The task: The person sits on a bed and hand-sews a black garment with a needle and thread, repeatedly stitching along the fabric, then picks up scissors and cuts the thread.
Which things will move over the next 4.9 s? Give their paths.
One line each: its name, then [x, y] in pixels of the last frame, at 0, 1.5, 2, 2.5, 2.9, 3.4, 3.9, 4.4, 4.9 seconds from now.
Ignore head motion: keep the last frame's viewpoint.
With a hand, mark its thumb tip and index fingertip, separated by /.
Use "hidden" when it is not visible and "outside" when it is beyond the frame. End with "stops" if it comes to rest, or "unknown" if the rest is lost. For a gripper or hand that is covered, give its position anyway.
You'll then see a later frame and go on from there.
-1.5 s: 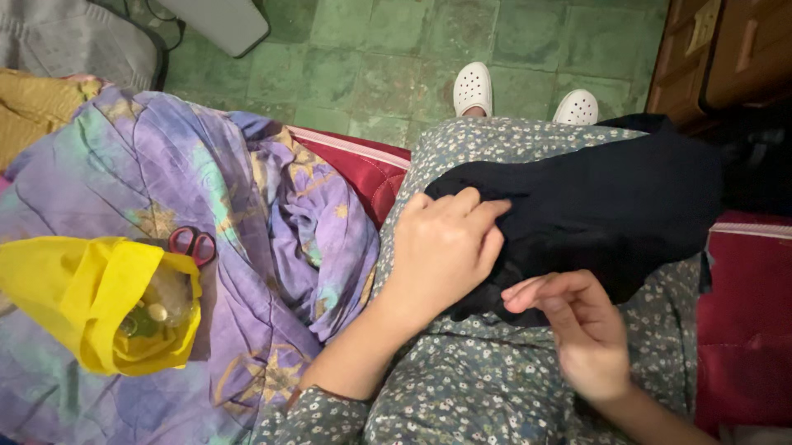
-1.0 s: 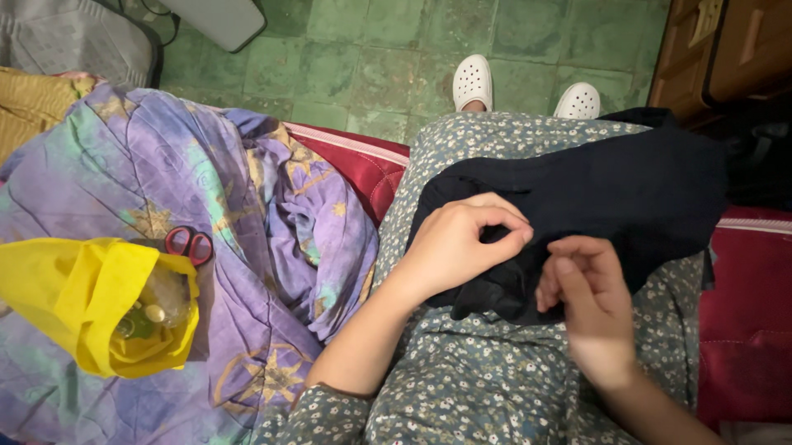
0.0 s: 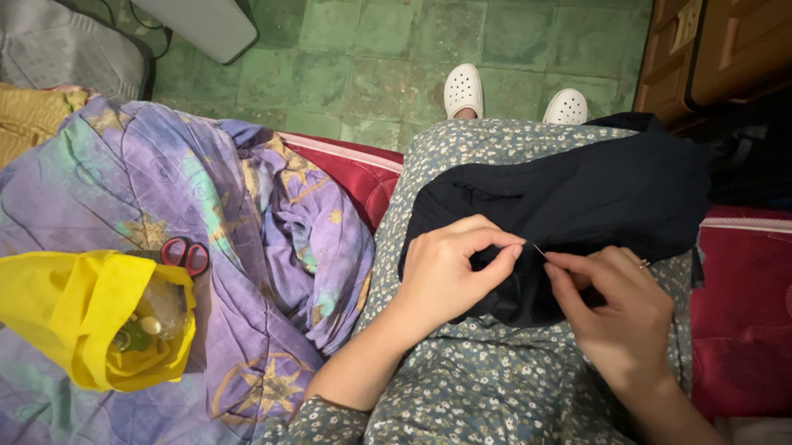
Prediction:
left hand: [517, 251]/[518, 244] [520, 243]/[519, 238] [522, 247]/[520, 242] [521, 252]/[519, 247] [517, 249]/[516, 246] [523, 254]/[515, 254] [524, 265]/[519, 256] [512, 251]/[515, 236] [524, 263]/[529, 245]

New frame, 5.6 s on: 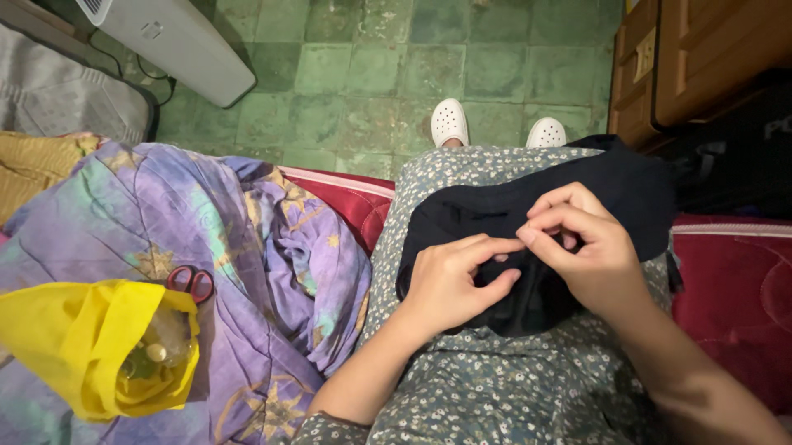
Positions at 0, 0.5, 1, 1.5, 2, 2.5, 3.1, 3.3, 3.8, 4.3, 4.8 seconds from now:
black garment: [526, 229] [542, 245] [543, 244] [540, 243] [534, 236] [578, 208] [544, 233] stops
sewing needle with thread: [520, 237] [544, 203] [594, 135] [591, 76] hidden hidden [523, 289] [527, 273] stops
left hand: [515, 276]/[520, 246] [509, 272]/[509, 217] [512, 267]/[513, 217] [515, 267]/[511, 254] [518, 273]/[511, 265] [514, 266]/[507, 251] [500, 246]/[515, 258] [499, 254]/[513, 264] [501, 265]/[512, 268] [500, 266]/[508, 268] [521, 291]/[509, 272]
right hand: [526, 235]/[530, 231] [555, 184]/[555, 182] [626, 105]/[618, 107] [610, 59]/[605, 55] [536, 3]/outside [461, 208]/[456, 204] [541, 300]/[529, 288] [540, 296]/[537, 278] stops

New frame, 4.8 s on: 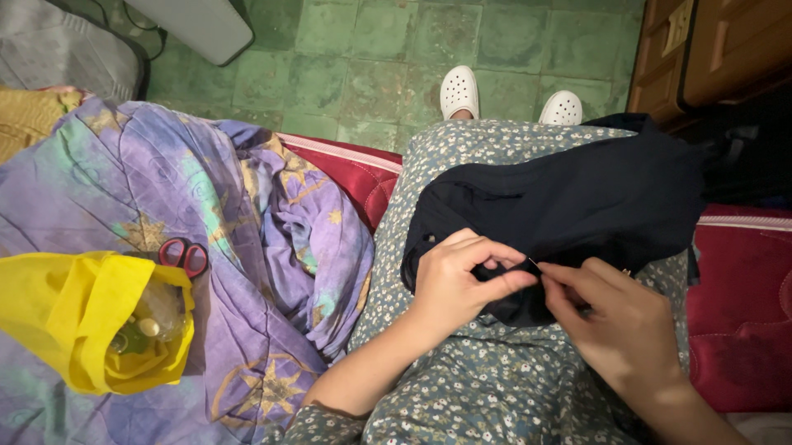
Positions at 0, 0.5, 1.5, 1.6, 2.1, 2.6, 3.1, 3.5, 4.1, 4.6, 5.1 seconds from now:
black garment: [557, 218] [554, 217] [555, 221] [554, 219] [551, 219] [550, 219] [536, 227] [541, 236] [543, 235] [544, 238] [552, 235]
sewing needle with thread: [532, 261] [529, 260] [521, 254] [522, 253] [522, 249] [517, 241] [514, 233] [514, 229] [511, 237] [547, 187] [607, 48]
left hand: [529, 279]/[518, 259] [526, 271]/[523, 267] [479, 238]/[484, 231] [479, 239]/[486, 234] [513, 260]/[501, 241] [517, 262]/[502, 238] [521, 266]/[504, 226] [516, 263]/[504, 224] [522, 269]/[508, 227] [521, 269]/[508, 219] [522, 271]/[513, 219]
right hand: [545, 286]/[544, 261] [544, 281]/[544, 263] [536, 266]/[538, 258] [538, 264]/[537, 260] [535, 262]/[532, 254] [534, 264]/[552, 243] [520, 240]/[524, 230] [540, 192]/[542, 188] [520, 239]/[521, 239] [559, 164]/[558, 162] [636, 6]/[624, 22]

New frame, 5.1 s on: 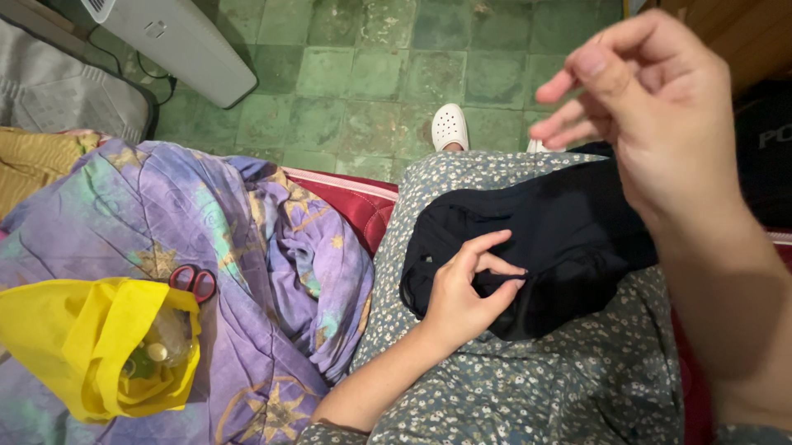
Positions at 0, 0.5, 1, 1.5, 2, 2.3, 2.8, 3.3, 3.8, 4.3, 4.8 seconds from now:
black garment: [540, 247] [540, 246] [567, 200] [561, 202] [559, 231] [554, 240] [554, 240] [557, 241] [557, 239] stops
sewing needle with thread: [574, 84] hidden hidden hidden hidden hidden hidden hidden hidden [532, 264] [533, 259]
left hand: [515, 283]/[505, 235] [512, 286]/[504, 238] [522, 293]/[510, 282] [597, 248]/[590, 242] [520, 248]/[519, 250] [484, 258]/[504, 309] [478, 247]/[485, 245] [515, 256]/[513, 232] [517, 265]/[505, 255] [513, 271]/[511, 268] [511, 255]/[510, 250]
right hand: [594, 51]/[586, 63] [615, 10]/[594, 23] [494, 239]/[488, 248] [610, 279]/[602, 280] [531, 321]/[524, 320] [507, 384]/[506, 377] [508, 385]/[510, 384] [508, 340]/[497, 336] [540, 301]/[532, 291] [543, 282]/[546, 267] [550, 273]/[548, 261]

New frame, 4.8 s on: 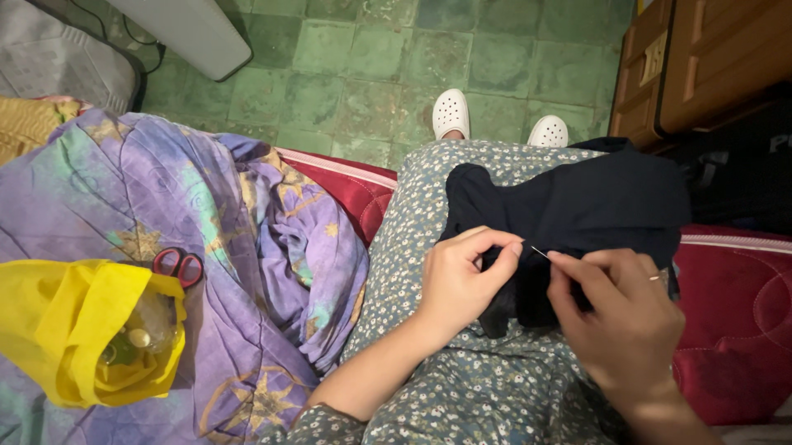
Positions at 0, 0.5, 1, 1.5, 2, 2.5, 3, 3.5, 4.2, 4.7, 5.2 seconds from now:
sewing needle with thread: [540, 252] [536, 254] [534, 260] [539, 261] [538, 293] [532, 291] [524, 288] [542, 293] [534, 293] [530, 291] [527, 292]
left hand: [516, 248]/[515, 242] [517, 257]/[515, 250] [513, 270]/[511, 264] [530, 245]/[520, 241] [537, 270]/[529, 253] [516, 286]/[499, 276] [509, 289]/[505, 268] [514, 286]/[511, 279] [510, 287]/[507, 282] [509, 288]/[506, 283] [514, 295]/[510, 293]
right hand: [556, 267]/[555, 255] [550, 274]/[550, 255] [548, 279]/[545, 264] [553, 270]/[558, 263] [548, 295]/[550, 285] [550, 305]/[558, 293] [538, 300]/[545, 290] [557, 302]/[565, 291] [547, 309]/[553, 297] [540, 307]/[548, 297] [536, 309]/[542, 299]

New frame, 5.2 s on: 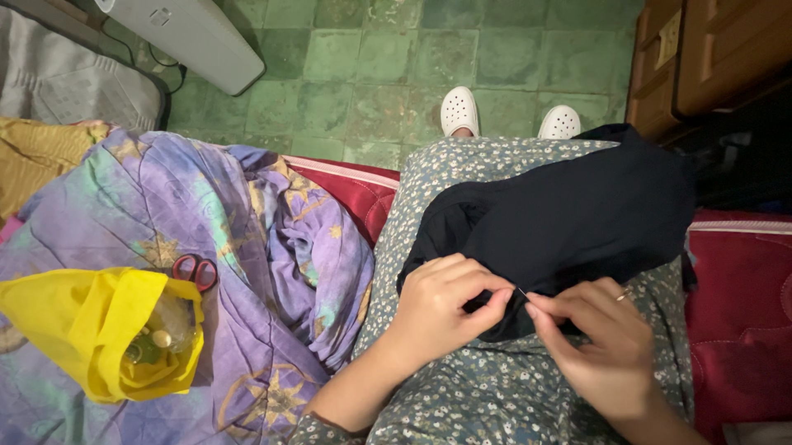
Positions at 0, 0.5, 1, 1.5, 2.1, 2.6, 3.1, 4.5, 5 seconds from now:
black garment: [547, 232] [547, 233] [553, 235] [550, 234] [548, 234] [540, 254] [543, 253] [532, 268] [541, 236]
sewing needle with thread: [521, 292] [515, 279] [515, 272] [525, 263] [529, 239] [564, 195] [597, 114] hidden hidden
left hand: [506, 295]/[502, 293] [510, 292]/[507, 288] [496, 262]/[505, 243] [513, 281]/[524, 264] [521, 281]/[525, 240] [510, 280]/[508, 221] [509, 280]/[511, 239] [500, 274]/[499, 265] [504, 266]/[507, 257]
right hand: [530, 308]/[536, 298] [523, 291]/[532, 281] [526, 289]/[534, 281] [518, 279]/[532, 258] [544, 245]/[538, 240] [579, 181]/[571, 173] [618, 92]/[608, 85] [464, 178]/[457, 177] [517, 290]/[504, 281]

